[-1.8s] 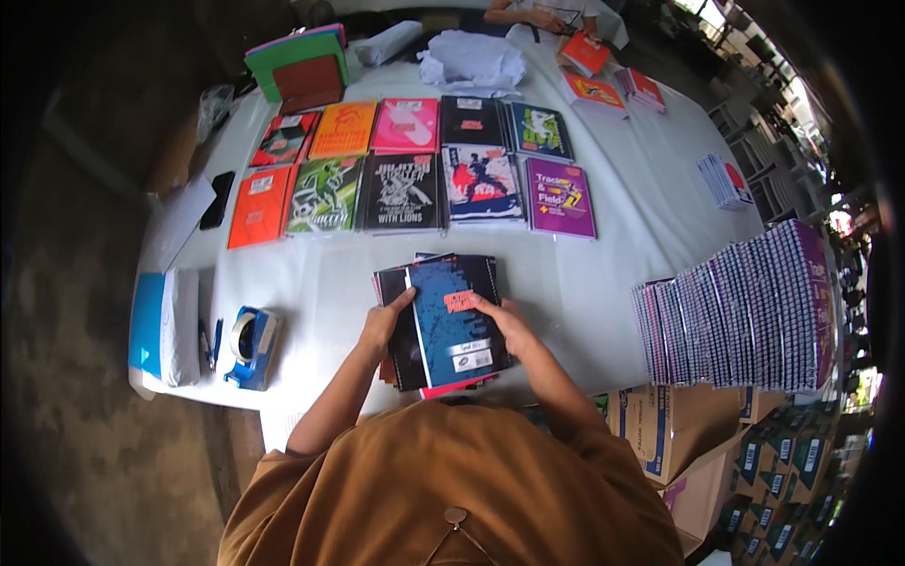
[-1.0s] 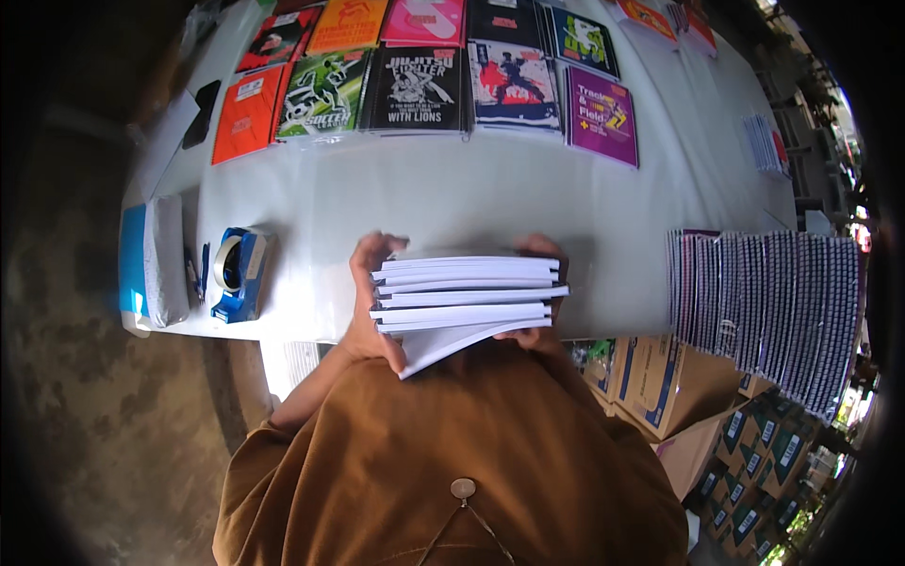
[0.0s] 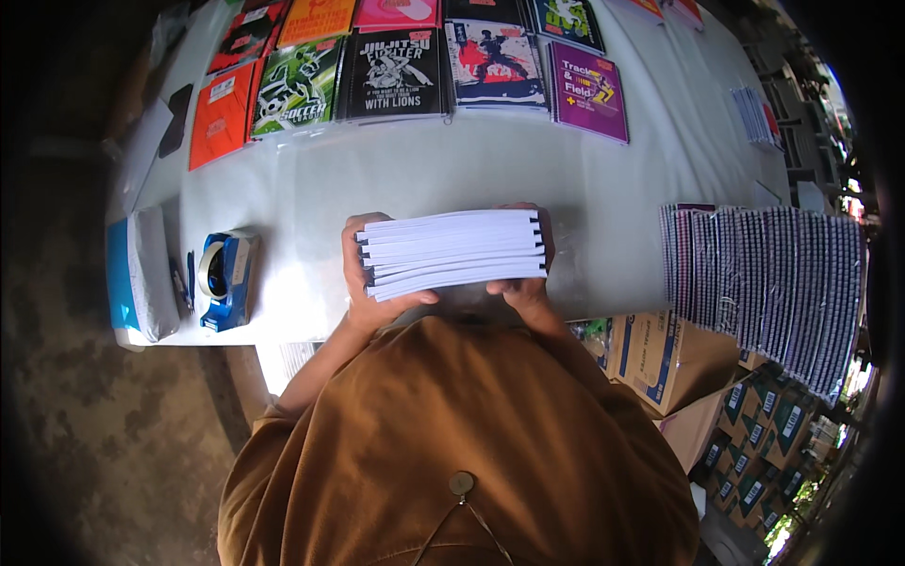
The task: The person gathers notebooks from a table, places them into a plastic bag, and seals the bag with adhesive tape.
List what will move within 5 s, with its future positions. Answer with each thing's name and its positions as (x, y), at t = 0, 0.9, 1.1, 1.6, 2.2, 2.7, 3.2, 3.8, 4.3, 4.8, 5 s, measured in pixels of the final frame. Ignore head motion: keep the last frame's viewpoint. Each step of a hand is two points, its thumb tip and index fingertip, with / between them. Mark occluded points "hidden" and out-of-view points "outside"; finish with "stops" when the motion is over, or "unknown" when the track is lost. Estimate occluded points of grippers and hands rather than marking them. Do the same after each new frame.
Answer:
stack of spiral notebooks: (452, 255) (456, 249) (454, 243) (451, 259) (438, 217) (439, 223) stops
clear plastic wrapping sheet: hidden hidden hidden hidden (340, 236) (340, 236) (435, 234) (437, 236) (445, 233) (440, 234) (437, 234)
left hand: (439, 299)/(378, 213) (426, 290)/(375, 266) (436, 285)/(383, 246) (440, 300)/(396, 223) (425, 248)/(413, 257) (398, 226)/(371, 190) (354, 246)/(327, 229) (342, 248)/(346, 246) (335, 297)/(337, 287) (322, 265)/(321, 277) (369, 260)/(358, 271)
right hand: (472, 300)/(511, 203) (496, 313)/(517, 221) (496, 313)/(518, 224) (494, 298)/(497, 216) (457, 247)/(470, 255) (484, 211)/(496, 185) (535, 245)/(546, 230) (571, 216)/(583, 208) (570, 231)/(585, 223) (565, 234)/(563, 246) (542, 229)/(553, 244)

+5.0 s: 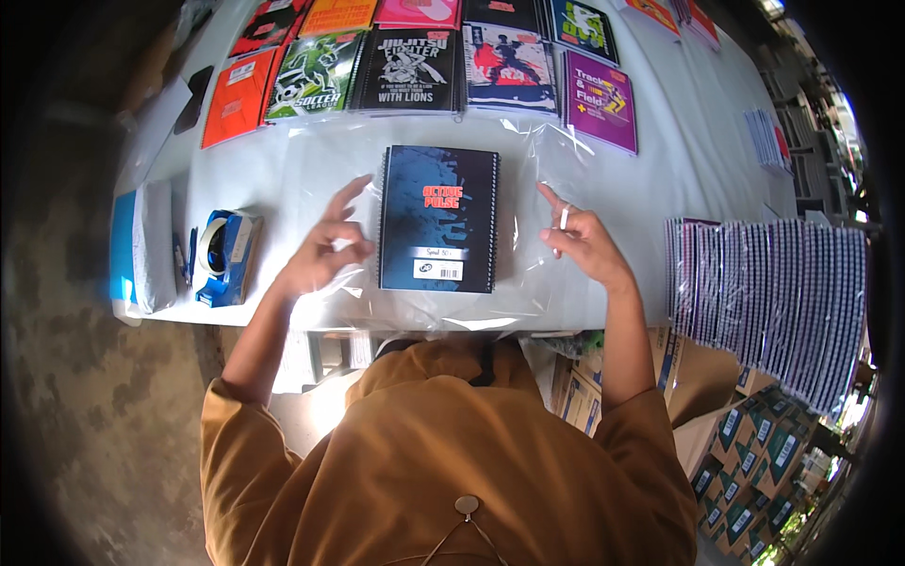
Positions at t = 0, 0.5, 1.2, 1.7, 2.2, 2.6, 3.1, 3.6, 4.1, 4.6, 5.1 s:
stack of spiral notebooks: (438, 218) (449, 216) (444, 216) (447, 220) (443, 220) (440, 219) (446, 220) (440, 221) (441, 224) (422, 194) (423, 178)
clear plastic wrapping sheet: (438, 226) (443, 229) (438, 224) (442, 237) (437, 236) (428, 241) (432, 239) (436, 238) (440, 228) (418, 203) (424, 170)
blue tape dispenser: (226, 258) (226, 258) (226, 258) (226, 258) (226, 258) (230, 234) (228, 226) stops
left hand: (368, 248)/(357, 258) (440, 248)/(444, 189) (430, 205)/(418, 162) (450, 382)/(461, 301) (407, 348)/(425, 340) (245, 265)/(218, 258) (223, 256)/(238, 247) (439, 208)/(396, 202) (370, 200)/(359, 151) (383, 198)/(365, 170) (413, 252)/(393, 139)
right hand: (545, 231)/(555, 248) (434, 240)/(440, 244) (437, 238)/(442, 250) (432, 255)/(438, 262) (445, 257)/(435, 263) (433, 255)/(428, 193) (438, 255)/(447, 169) (424, 259)/(436, 160) (485, 219)/(532, 168) (472, 158)/(495, 129) (420, 221)/(415, 166)

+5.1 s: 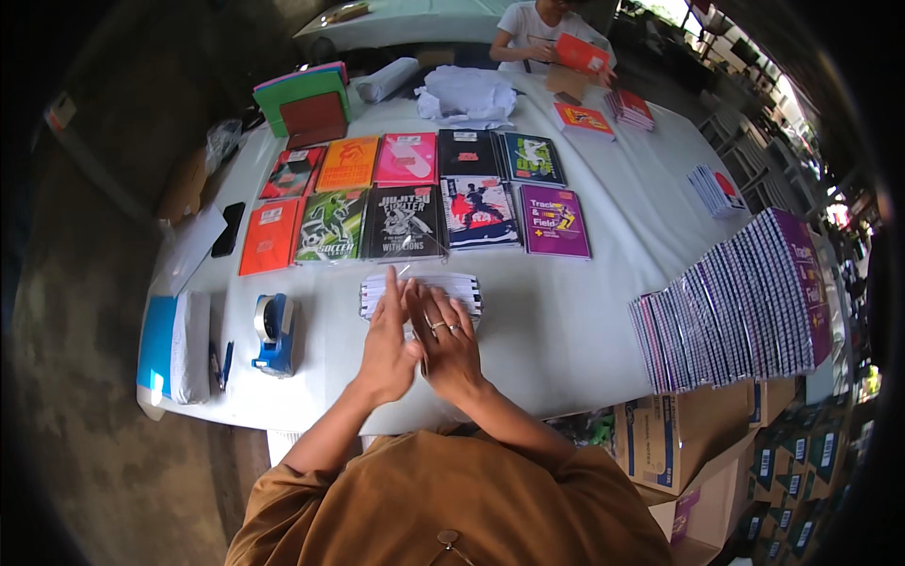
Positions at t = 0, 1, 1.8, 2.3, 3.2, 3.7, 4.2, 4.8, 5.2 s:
stack of spiral notebooks: (420, 300) (420, 308) (424, 306) (397, 317) (383, 328) stops
clear plastic wrapping sheet: (420, 294) (419, 318) (417, 318) (391, 328) (377, 325) (377, 325) (377, 325) (377, 325) (375, 306)
clear plastic wrapping sheet: hidden hidden hidden (483, 342) (388, 295) (400, 331) (459, 370) (420, 358) (420, 358)
left hand: (417, 343)/(399, 277) (250, 335)/(231, 321) (261, 325)/(277, 329) (422, 356)/(418, 382) (270, 248)/(253, 223) (249, 275)/(251, 243) (337, 335)/(348, 319) (302, 323)/(281, 275) (370, 338)/(364, 319)
right hand: (422, 337)/(415, 296) (428, 335)/(421, 328) (442, 323)/(434, 327) (410, 329)/(398, 289) (484, 160)/(497, 145) (501, 162)/(499, 162) (460, 269)/(452, 226) (391, 391)/(376, 359) (392, 286)/(386, 249)

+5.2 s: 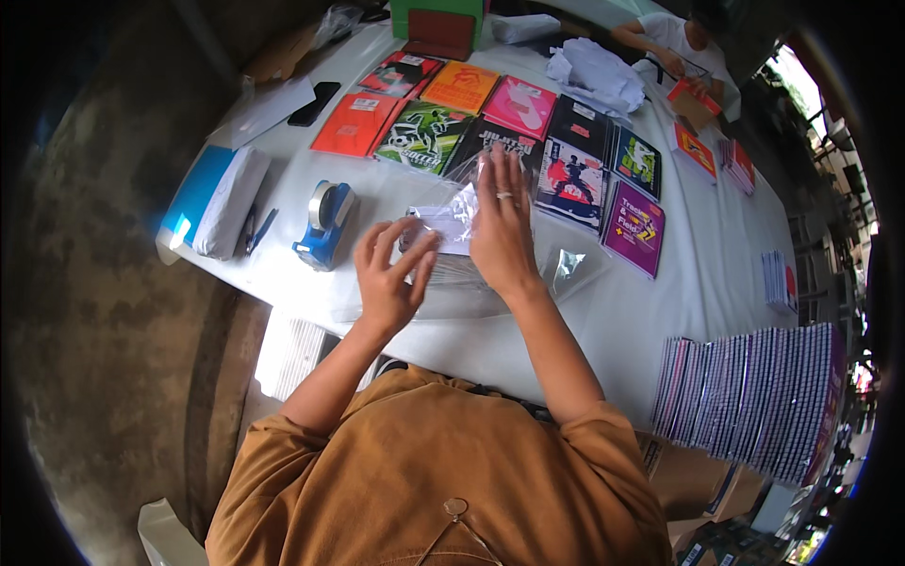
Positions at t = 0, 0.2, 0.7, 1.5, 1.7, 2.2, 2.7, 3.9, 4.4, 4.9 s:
stack of spiral notebooks: (455, 243) (465, 244) (463, 246) (461, 246) (464, 245) (463, 249) (458, 307) (859, 386) (833, 396) (833, 396)
clear plastic wrapping sheet: (458, 224) (468, 225) (465, 242) (460, 245) (463, 245) (462, 249) (458, 307) (857, 377) (836, 385) hidden
clear plastic wrapping sheet: (474, 290) (474, 290) (474, 290) (474, 290) (474, 290) (474, 290) (474, 290) (521, 326) (512, 339) (478, 311)
left hand: (429, 256)/(431, 234) (486, 279)/(483, 239) (437, 136)/(459, 124) (308, 235)/(311, 245) (287, 260)/(299, 248) (471, 284)/(466, 316) (392, 249)/(437, 289) unknown
right hand: (475, 213)/(486, 174) (515, 250)/(524, 224) (468, 272)/(462, 243) (483, 271)/(476, 275) (487, 269)/(479, 276) (483, 274)/(479, 281) (507, 273)/(492, 283) (487, 373)/(513, 342) (493, 384)/(526, 348) (500, 399)/(507, 357)

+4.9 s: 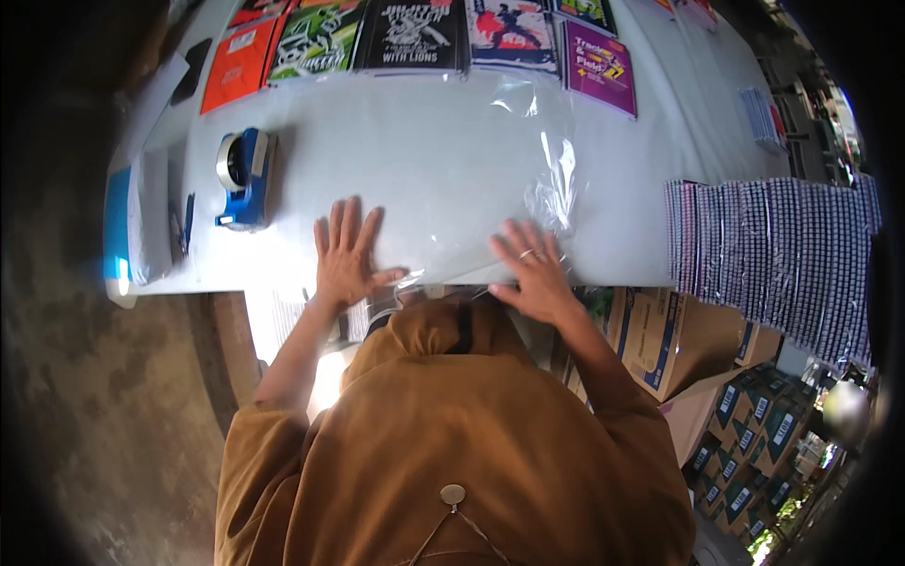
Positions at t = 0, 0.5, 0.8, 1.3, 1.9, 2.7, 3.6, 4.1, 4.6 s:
clear plastic wrapping sheet: (445, 198) (446, 195) (447, 197) (446, 182) (517, 137) stops
purple Track & Field notebook: (600, 67) (600, 67) (600, 67) (600, 67) (600, 67) (462, 128) (473, 132) stops
black Jiujitsu notebook: (413, 34) (413, 34) (413, 34) (413, 34) (413, 34) (395, 7) (418, 175) (418, 175) hidden
white, navy and red karate notebook: (511, 31) (511, 31) (511, 31) (511, 31) (511, 31) (511, 31) (511, 14) (429, 150) (462, 147)
green soccer notebook: (317, 40) (317, 40) (317, 40) (317, 40) (317, 40) (317, 40) (342, 50) (238, 30) (365, 188)
red-orange notebook: (238, 65) (238, 65) (238, 65) (238, 65) (238, 65) (238, 65) (238, 65) (270, 44) (385, 172)
left hand: (405, 275)/(375, 208) (422, 295)/(408, 232) (404, 313)/(392, 245) (338, 297)/(338, 246) (396, 48)/(350, 35) outside (325, 42)/(289, 49) (224, 36)/(215, 42) (315, 138)/(323, 121)
right hand: (503, 288)/(495, 240) (495, 278)/(498, 223) (528, 286)/(551, 229) (552, 278)/(554, 236) (607, 87)/(626, 71) (492, 145)/(481, 140) (524, 13)/(530, 26) (484, 156)/(459, 137) (519, 152)/(531, 123)

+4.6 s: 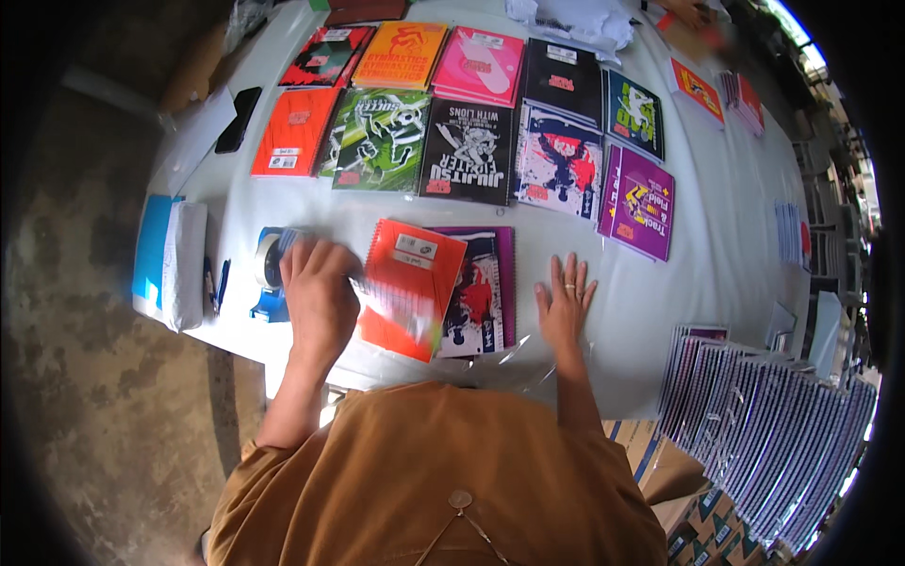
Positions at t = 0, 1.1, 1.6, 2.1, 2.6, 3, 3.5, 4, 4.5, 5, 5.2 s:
purple Track & Field notebook: (498, 276) (498, 276) (498, 276) (498, 276) (498, 276) (498, 276) (498, 276) (498, 276) (499, 243) hidden hidden
green soccer notebook: (389, 300) (432, 330) (432, 330) hidden hidden hidden hidden hidden hidden hidden hidden
red-orange notebook: (410, 287) (374, 324) (374, 324) hidden hidden hidden hidden hidden hidden hidden hidden
red and black notebook: (327, 57) (428, 64) (394, 191) (390, 279) (422, 328) (419, 346) (419, 346) (419, 346) hidden hidden hidden
yellow-orange gymnastics notebook: (400, 55) (389, 42) (395, 166) (395, 365) (375, 272) (375, 272) (375, 272) (377, 277) (379, 283) hidden hidden
pink notebook: (478, 65) (508, 53) (723, 210) (468, 259) (489, 311) (489, 311) (489, 311) (489, 311) (473, 259) hidden hidden
black notebook with red logo: (563, 78) (563, 78) (563, 78) (563, 78) (558, 77) (436, 243) (436, 297) (481, 291) (520, 320) hidden hidden
blue notebook with green graphic: (635, 113) (635, 113) (635, 113) (635, 113) (635, 113) (635, 113) (636, 112) (407, 294) (440, 352) (453, 385) (454, 376)
left hand: (345, 277)/(354, 262) (408, 64)/(378, 58) (360, 217)/(348, 199) (358, 303)/(359, 298) (396, 328)/(366, 297) (361, 288)/(343, 225) (424, 367)/(442, 329) (388, 282)/(359, 245) (423, 337)/(373, 268) (427, 381)/(398, 281) (435, 381)/(405, 298)
right hand: (539, 287)/(556, 258) (498, 73)/(501, 61) (720, 253)/(717, 217) (489, 290)/(506, 293) (553, 109)/(550, 98) (507, 196)/(496, 188) (647, 144)/(641, 132) (518, 286)/(531, 265) (476, 357)/(487, 318) (486, 379)/(528, 299) (476, 384)/(514, 311)

